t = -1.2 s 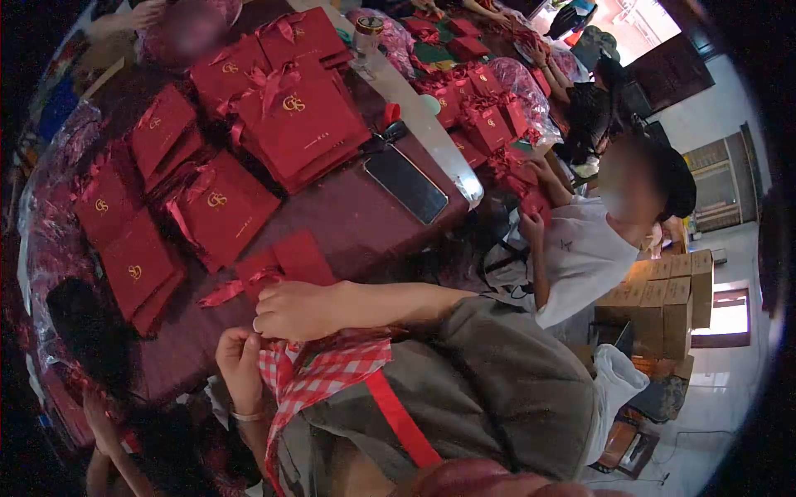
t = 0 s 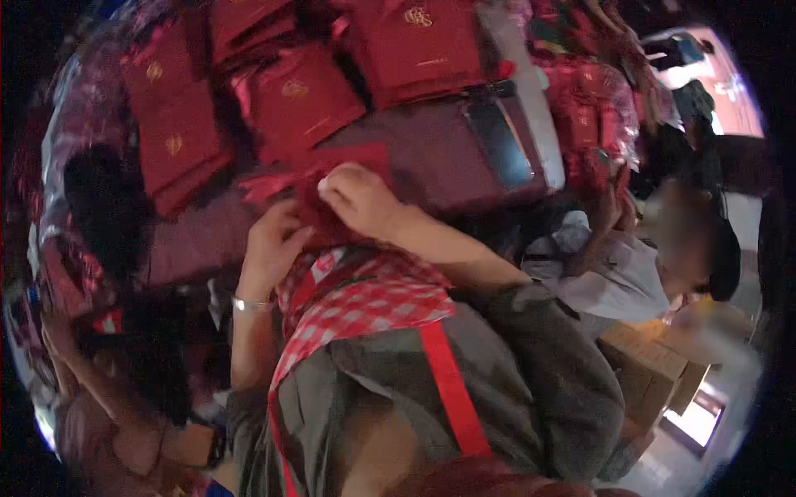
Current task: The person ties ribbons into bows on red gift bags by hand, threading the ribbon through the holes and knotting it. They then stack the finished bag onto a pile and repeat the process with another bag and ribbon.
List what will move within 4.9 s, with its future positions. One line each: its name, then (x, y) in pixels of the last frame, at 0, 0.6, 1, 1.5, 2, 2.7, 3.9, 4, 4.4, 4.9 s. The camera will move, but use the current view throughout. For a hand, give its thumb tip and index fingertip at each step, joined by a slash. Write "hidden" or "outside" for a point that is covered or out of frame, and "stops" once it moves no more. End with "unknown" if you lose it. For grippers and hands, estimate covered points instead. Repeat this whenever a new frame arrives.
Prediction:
red satin ribbon: (311, 219) (313, 241) (313, 246) (309, 228) hidden hidden (277, 231) stops
left hand: (306, 231)/(296, 206) (313, 236)/(312, 224) (309, 239)/(310, 227) (310, 239)/(312, 223) (308, 242)/(304, 222) (290, 240)/(292, 221) (259, 230)/(255, 229) (253, 233)/(249, 229) stops
right hand: (325, 195)/(327, 190) (326, 195)/(323, 184) (324, 202)/(323, 193) (320, 227)/(322, 220) (319, 247)/(313, 229) (320, 233)/(317, 225) (326, 228)/(319, 179) (329, 225)/(319, 178) (333, 223)/(327, 170) (330, 218)/(329, 164)

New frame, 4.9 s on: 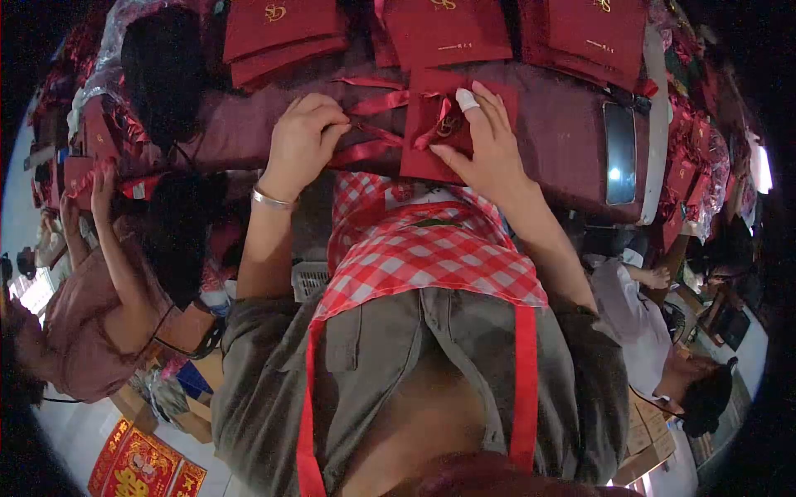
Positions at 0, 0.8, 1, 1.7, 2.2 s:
red gift bag with gold logo: (453, 125) (456, 125) (454, 127) (430, 118) (427, 29)
red satin ribbon: (372, 142) (378, 142) (372, 144) (340, 116) outside
left hand: (343, 125)/(340, 121) (344, 126)/(343, 120) (318, 131)/(318, 126) (300, 142)/(299, 125) (332, 126)/(330, 106)
right hand: (438, 148)/(462, 92) (444, 147)/(461, 98) (443, 148)/(460, 99) (488, 151)/(477, 111) (456, 75)/(461, 47)

